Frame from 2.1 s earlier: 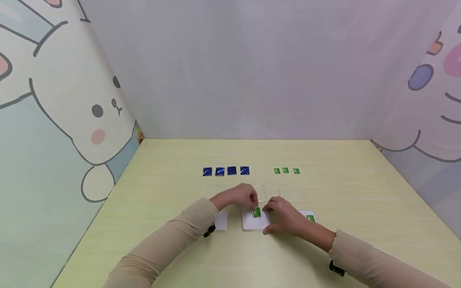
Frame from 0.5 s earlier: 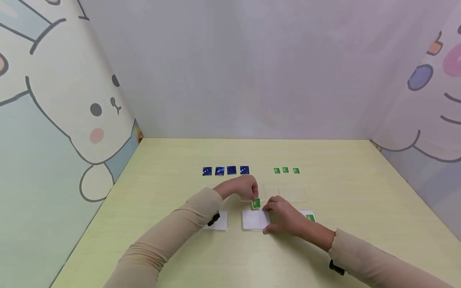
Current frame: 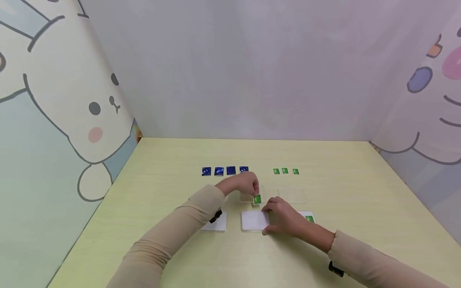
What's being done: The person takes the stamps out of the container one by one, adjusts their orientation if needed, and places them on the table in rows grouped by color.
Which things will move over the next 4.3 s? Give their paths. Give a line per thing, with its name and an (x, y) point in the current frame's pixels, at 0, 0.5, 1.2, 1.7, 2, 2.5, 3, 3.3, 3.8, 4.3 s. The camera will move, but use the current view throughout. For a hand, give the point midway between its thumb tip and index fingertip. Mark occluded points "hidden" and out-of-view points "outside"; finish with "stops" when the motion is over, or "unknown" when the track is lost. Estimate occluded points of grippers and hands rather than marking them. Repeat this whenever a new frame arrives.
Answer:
small green stamp: (257, 199) (257, 196) (260, 191) (261, 186) (261, 182) (261, 175) (262, 173) (264, 171) stops
left hand: (257, 198) (258, 195) (261, 190) (262, 184) (262, 180) (262, 173) (262, 170) (264, 169) stops

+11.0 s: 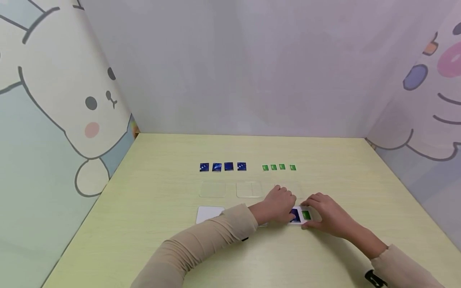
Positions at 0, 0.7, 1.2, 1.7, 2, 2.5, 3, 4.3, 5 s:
dark blue square stamp: (294, 215) (293, 215) (291, 213) (290, 213) (292, 213) (293, 213) (291, 211) (275, 203) (265, 197)
left hand: (295, 214) (293, 214) (291, 214) (285, 210) (288, 212) (294, 219) (291, 214) (275, 201) (263, 195)

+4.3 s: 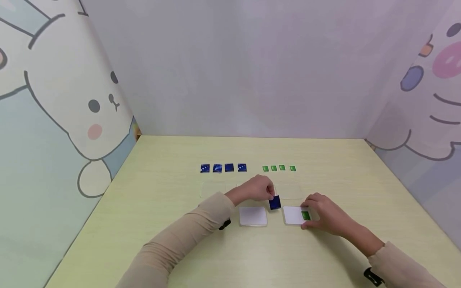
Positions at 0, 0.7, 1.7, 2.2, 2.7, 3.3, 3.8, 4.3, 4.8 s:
dark blue square stamp: (274, 202) (264, 196) (249, 195) (242, 193) (235, 192) (226, 191) (216, 188) (210, 185) (202, 177)
left hand: (274, 201) (263, 195) (247, 193) (240, 192) (232, 191) (222, 190) (212, 187) (205, 183) (198, 175)

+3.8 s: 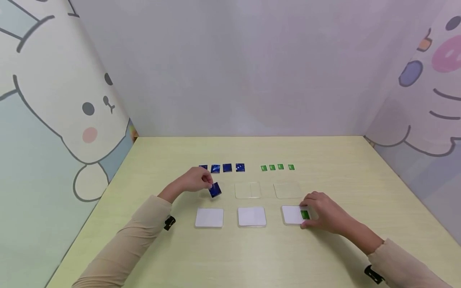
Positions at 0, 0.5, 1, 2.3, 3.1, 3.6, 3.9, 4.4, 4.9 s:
dark blue square stamp: (215, 190) (208, 186) (200, 178) (191, 172) stops
left hand: (210, 188) (203, 184) (196, 176) (185, 168) (187, 167) (187, 166) (188, 165) (193, 165) (203, 165)

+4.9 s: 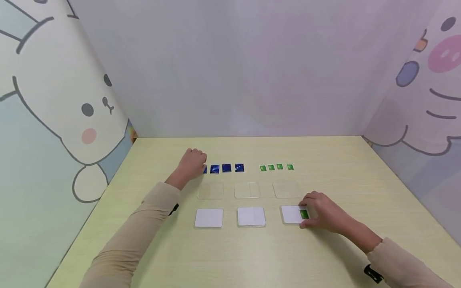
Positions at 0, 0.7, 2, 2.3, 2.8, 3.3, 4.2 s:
left hand: (202, 165) (222, 165) (249, 174) (253, 177) (259, 179) (265, 182) (277, 189)

